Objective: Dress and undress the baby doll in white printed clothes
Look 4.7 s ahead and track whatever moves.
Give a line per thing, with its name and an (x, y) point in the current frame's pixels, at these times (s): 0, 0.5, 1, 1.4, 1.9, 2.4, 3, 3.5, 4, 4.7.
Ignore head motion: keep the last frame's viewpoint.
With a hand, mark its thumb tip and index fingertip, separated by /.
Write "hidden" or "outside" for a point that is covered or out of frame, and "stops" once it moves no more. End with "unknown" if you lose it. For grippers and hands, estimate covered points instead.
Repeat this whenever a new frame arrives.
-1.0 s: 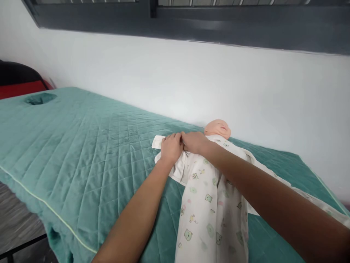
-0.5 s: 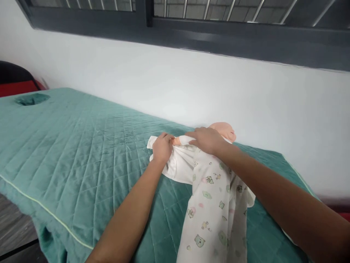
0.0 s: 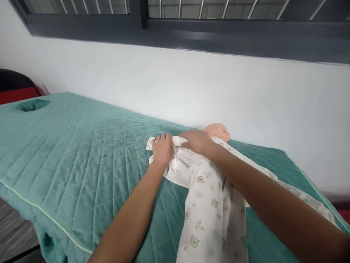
baby doll with white cloth body: (214, 157) (211, 157) (209, 156) (208, 155) (203, 153) (197, 151) (194, 148) (188, 144) (190, 148) (197, 154)
white baby shirt: (178, 167) (177, 168) (177, 169) (242, 182) (243, 185) (241, 185) (240, 180) (236, 174) (242, 180) (235, 178)
left hand: (168, 144)/(170, 138) (171, 147)/(174, 142) (170, 148)/(176, 137) (228, 151)/(232, 151) (235, 165)/(234, 162) (233, 164)/(233, 163) (231, 157)/(230, 153) (223, 148)/(224, 147) (230, 156)/(228, 153) (225, 148)/(219, 145)
right hand: (182, 144)/(181, 140) (229, 148)/(225, 144) (244, 162)/(240, 152) (245, 160)/(242, 157) (244, 159)/(243, 159) (248, 160)/(245, 160) (251, 160)/(250, 159) (253, 161)/(255, 160) (261, 161)/(258, 158) (232, 156)/(230, 150)

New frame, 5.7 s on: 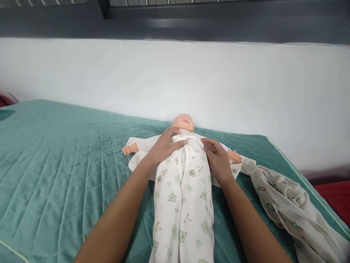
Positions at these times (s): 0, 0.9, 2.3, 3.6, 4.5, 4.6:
white baby pants with green bear print: (183, 197) (182, 204) (180, 244) (186, 223) (184, 231) (183, 234)
left hand: (186, 141)/(182, 135) (186, 138)/(184, 143) (165, 173)/(163, 170) (169, 155)/(172, 152) (168, 177)/(168, 173) (168, 175)/(169, 170)
right hand: (204, 147)/(203, 140) (189, 155)/(194, 135) (199, 177)/(201, 181) (200, 170)/(206, 165) (203, 174)/(206, 176) (201, 180)/(204, 184)

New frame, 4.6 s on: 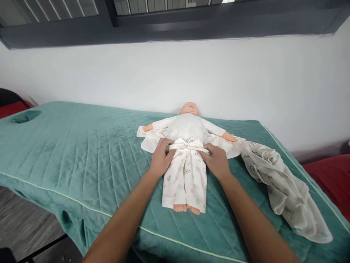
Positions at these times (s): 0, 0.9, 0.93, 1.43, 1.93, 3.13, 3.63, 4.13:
white baby pants with green bear print: (185, 175) (186, 180) (186, 179) (183, 181) (184, 182) outside hidden hidden
left hand: (173, 148)/(174, 145) (179, 169)/(172, 169) (180, 170)/(173, 168) (175, 167)/(172, 166) (184, 211)/(174, 173) outside unknown
right hand: (199, 150)/(202, 154) (195, 156)/(199, 162) (196, 156)/(199, 162) (193, 180)/(192, 183) (195, 176)/(196, 180) outside unknown

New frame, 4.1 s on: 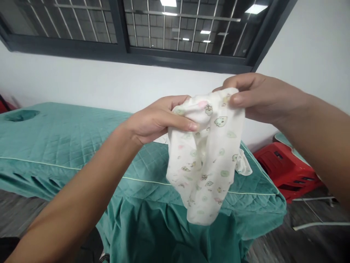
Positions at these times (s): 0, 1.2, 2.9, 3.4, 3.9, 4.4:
baby doll with white cloth body: (180, 129) (180, 129) (129, 115) (125, 118) (128, 119) (128, 119)
white baby pants with green bear print: (203, 153) (146, 154) (152, 153) (152, 153) (155, 154) (185, 144)
white baby shirt: (197, 135) (197, 135) (197, 135) (197, 135) (177, 133) (204, 139)
left hand: (203, 124)/(199, 118) (153, 149)/(156, 147) (123, 116)/(125, 122) (118, 120)/(115, 123) (158, 145)/(156, 144) (187, 128)/(187, 128)
right hand: (245, 64)/(225, 108) (163, 152)/(159, 151) (135, 105)/(137, 103) (155, 113)/(159, 119) (179, 124)/(182, 124) (204, 133)/(202, 130)

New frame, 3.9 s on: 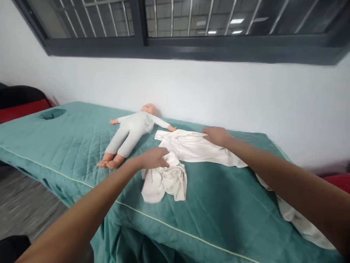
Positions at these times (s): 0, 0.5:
white baby pants with green bear print: (165, 178) (211, 174)
white baby shirt: (197, 147) (248, 171)
left hand: (170, 165)/(168, 162) (214, 148)/(214, 147)
right hand: (201, 136)/(205, 136) (246, 162)/(240, 154)

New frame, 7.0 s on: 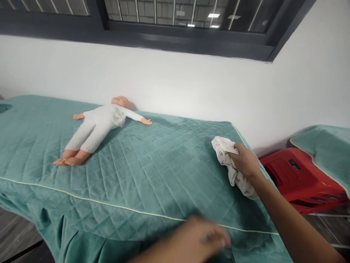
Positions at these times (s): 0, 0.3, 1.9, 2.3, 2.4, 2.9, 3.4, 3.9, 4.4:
white baby shirt with teal print: (227, 155) (185, 151) (181, 154) (183, 155) (182, 155) (185, 153) (184, 159) (188, 152) (196, 162)
white baby pants with teal print: (243, 181) hidden (270, 167) (243, 171) (245, 172) (253, 177) stops
left hand: (215, 209)/(219, 214) (179, 142)/(179, 138) (162, 139)/(168, 136) (164, 140)/(169, 139) (165, 141)/(168, 139) (172, 132)/(169, 128) (160, 113)/(169, 111) (146, 110)/(164, 100) (138, 110)/(144, 101)
right hand: (229, 152)/(229, 148) (190, 152)/(189, 145) (264, 148)/(266, 148) (239, 158)/(240, 153) (241, 159)/(245, 150) (202, 142)/(200, 130) (193, 131)/(198, 126) (235, 129)/(228, 123) (247, 141)/(246, 138)

